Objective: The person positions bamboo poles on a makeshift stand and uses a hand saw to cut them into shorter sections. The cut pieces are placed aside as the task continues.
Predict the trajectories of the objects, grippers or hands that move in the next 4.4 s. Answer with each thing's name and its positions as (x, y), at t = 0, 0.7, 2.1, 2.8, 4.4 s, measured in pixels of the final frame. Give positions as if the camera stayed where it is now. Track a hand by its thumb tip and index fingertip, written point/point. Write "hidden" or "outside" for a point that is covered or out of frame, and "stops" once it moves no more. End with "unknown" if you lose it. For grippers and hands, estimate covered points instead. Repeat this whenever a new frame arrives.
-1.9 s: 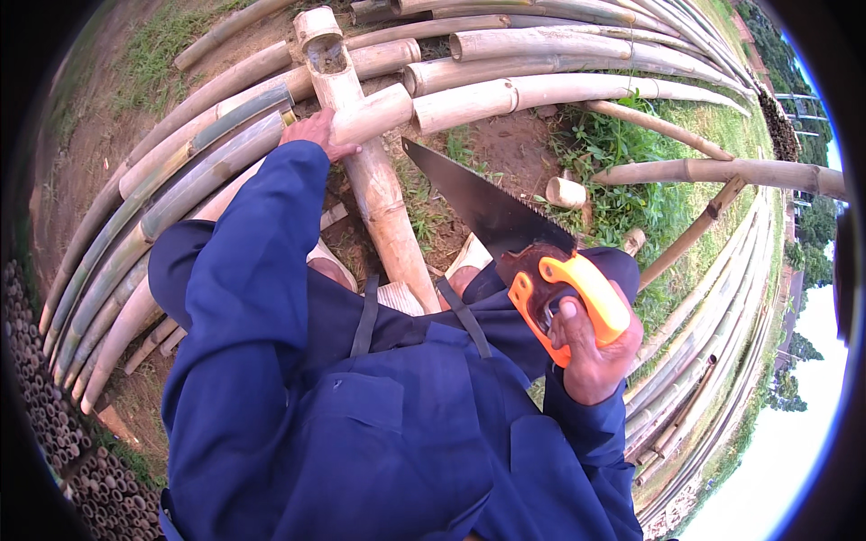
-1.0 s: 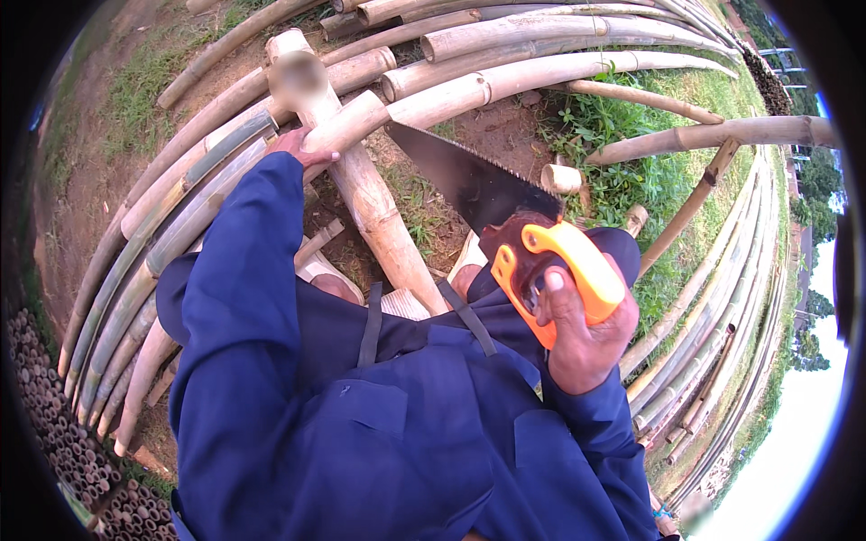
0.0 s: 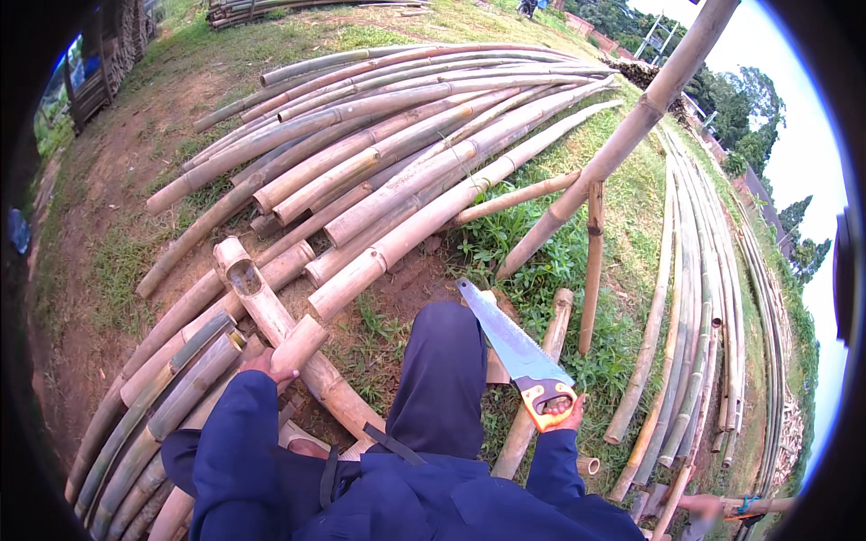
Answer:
hand saw with orange handle: (521, 358) (454, 331) stops
cut pale bamboo section: (219, 419) (239, 438) (235, 476) (199, 444) (145, 363)
left hand: (298, 374)/(274, 351) (171, 424)/(150, 396) (197, 503)/(212, 497) (171, 465)/(180, 463) (167, 423)/(180, 417)
right hand: (589, 393)/(571, 404) (559, 352)/(575, 356) (339, 308)/(359, 311) (335, 245)/(339, 252) (220, 258)/(229, 255)

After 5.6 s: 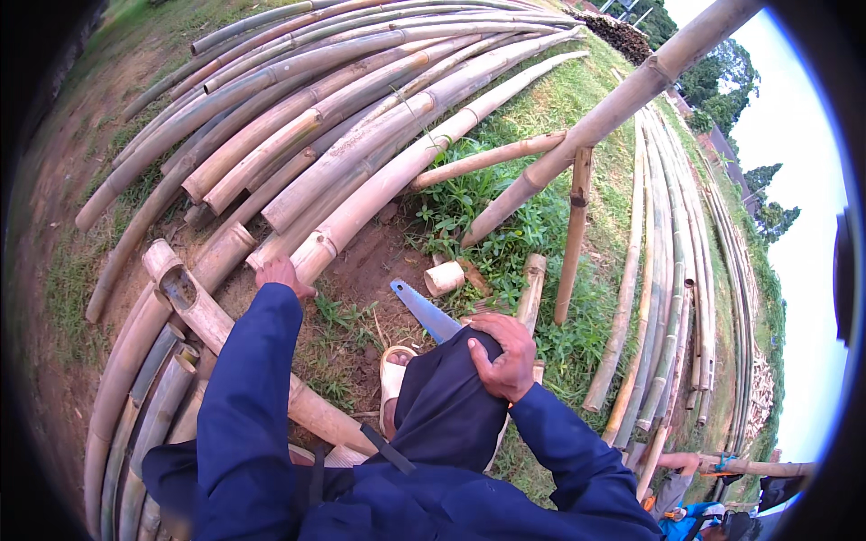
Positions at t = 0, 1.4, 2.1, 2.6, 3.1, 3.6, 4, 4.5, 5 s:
long pale bamboo pole: (426, 151) (314, 230) (330, 224) (413, 145) (409, 145) (223, 303) (244, 328) (253, 317) (265, 309)
left hand: (312, 293)/(281, 261) (175, 466)/(158, 430) (220, 255)/(219, 253) (346, 244)/(311, 213) (343, 246)/(319, 229) (200, 381)/(178, 348) (155, 497)/(140, 478) (191, 347)/(174, 323) (306, 293)/(280, 269)
right hand: (473, 342)/(477, 326) (434, 332)/(435, 311) (434, 335)/(438, 314) (447, 336)/(455, 314) (432, 325)/(439, 301) (438, 321)/(435, 300) (435, 317)/(432, 297) (416, 322)/(416, 301) (449, 317)/(452, 299)

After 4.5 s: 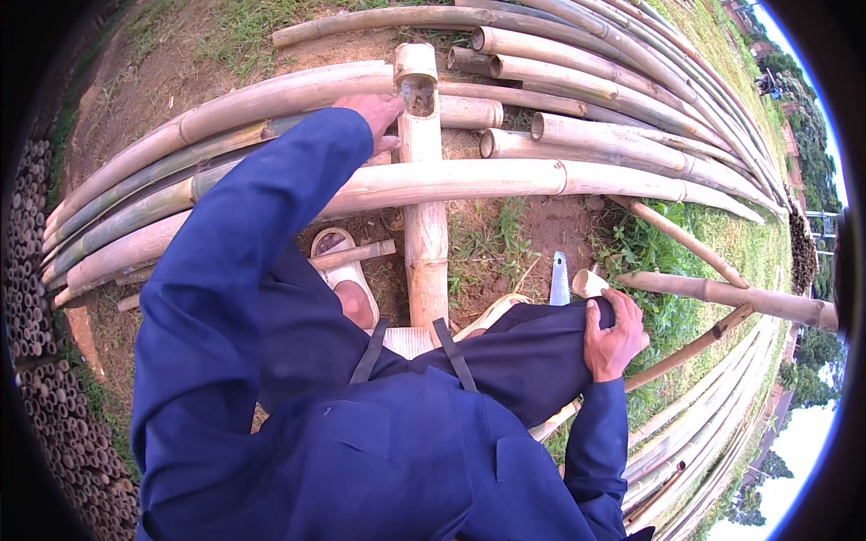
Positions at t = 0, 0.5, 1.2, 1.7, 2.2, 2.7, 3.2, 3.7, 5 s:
long pale bamboo pole: (474, 179) (461, 179) (429, 182) (388, 181) (402, 190) (426, 178) stops
thin bamboo measuring strip: hidden hidden hidden hidden (213, 168) (218, 164) (189, 165) (164, 196) (185, 220)
left hand: (391, 144)/(391, 113) (502, 200)/(498, 164) (407, 212)/(405, 170) (208, 233)/(209, 205) (220, 216)/(232, 194) (286, 139)/(290, 134) (254, 147)/(251, 137) (177, 188)/(145, 198) (167, 215)/(178, 209)
right hand: (594, 305)/(606, 291) (609, 322)/(618, 312) (607, 305)/(616, 292) (599, 303)/(611, 289) (587, 292)/(600, 269) (601, 321)/(611, 307) (539, 223)/(553, 189) (319, 161)/(334, 151) (376, 181)/(380, 156)

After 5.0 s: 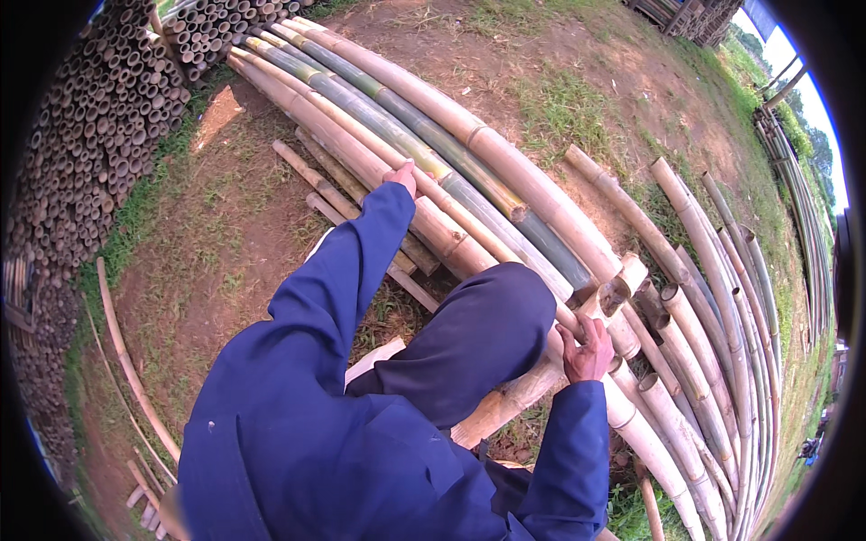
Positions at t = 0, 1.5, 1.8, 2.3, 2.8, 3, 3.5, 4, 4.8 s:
thin bamboo measuring strip: (426, 187) (452, 214) (467, 230) (450, 197) (429, 182) (417, 179) (419, 177) (421, 181) (434, 193)
left hand: (409, 161)/(416, 167) (518, 328)/(554, 305) (537, 331)/(555, 305) (563, 339)/(570, 317) (543, 320)/(535, 293) (532, 311)/(520, 285) (532, 312)/(515, 277) (539, 317)/(524, 283) (540, 321)/(532, 283)
right hand: (560, 331)/(578, 320) (612, 454)/(643, 437) (558, 537)/outside (589, 389)/(615, 371) (561, 334)/(573, 332) (561, 333)/(568, 330) (548, 324)/(556, 320) (572, 334)/(578, 327) (558, 335)/(569, 317)

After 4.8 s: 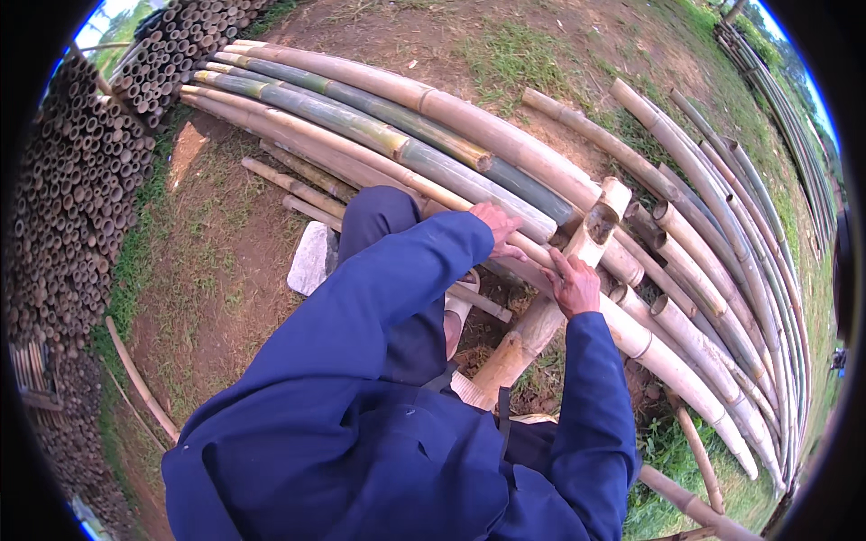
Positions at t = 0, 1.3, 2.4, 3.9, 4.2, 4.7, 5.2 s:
hand saw with orange handle: (599, 432) (599, 432) (522, 501) (572, 359) (573, 351) (585, 329) (578, 338)
thin bamboo measuring strip: (386, 165) (414, 181) (436, 192) (463, 211) (463, 212) (468, 213) (460, 209)
left hand: (523, 260)/(507, 225) (504, 274)/(539, 235) (509, 272)/(534, 237) (542, 297)/(560, 267) stops
right hand: (545, 270)/(552, 249) (579, 501)/(598, 499) (478, 507)/(490, 511) (545, 401)/(552, 405) (549, 390)/(554, 392) (555, 376)/(556, 380) (550, 388)/(556, 385)

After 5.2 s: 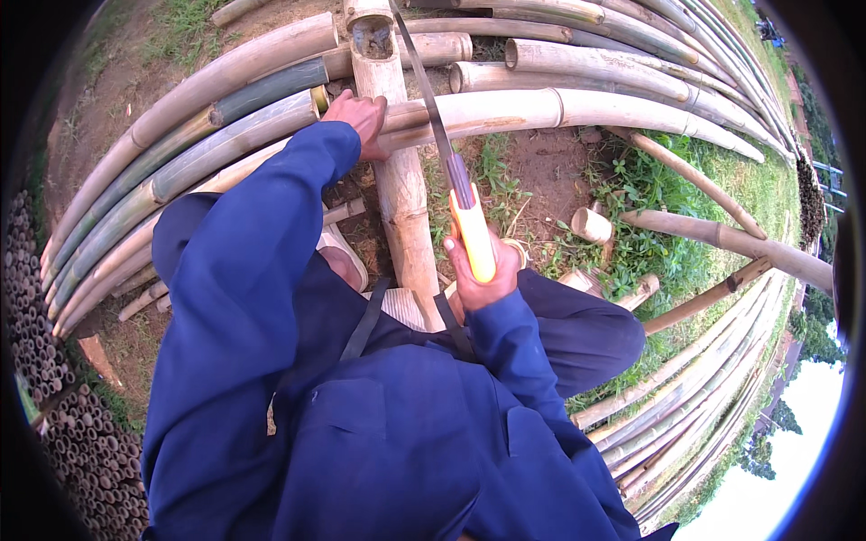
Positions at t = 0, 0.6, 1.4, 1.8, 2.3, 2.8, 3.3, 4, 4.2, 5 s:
hand saw with orange handle: (452, 162) (471, 245) (457, 139) (453, 136) (453, 138) (455, 117) (457, 117) (454, 122) (457, 123) (466, 113)
thin bamboo measuring strip: (233, 173) (235, 174) (217, 177) (184, 167) (188, 183) (135, 175) (127, 178) (187, 187) (189, 186) (203, 145)
left hand: (386, 152)/(373, 111) (386, 159)/(373, 117) (399, 140)/(378, 103) (345, 108)/(331, 89) (356, 117)/(333, 107) (327, 66)/(289, 59) (303, 66)/(267, 82) (170, 153)/(163, 162) (161, 200)/(154, 211) (127, 209)/(134, 220)
right hand: (452, 251)/(458, 240) (469, 336)/(475, 311) (450, 218)/(457, 215) (450, 218)/(458, 209) (451, 217)/(458, 205) (466, 207)/(468, 193) (472, 206)/(473, 193) (469, 210)/(471, 211) (478, 215)/(481, 208) (491, 217)/(493, 215)

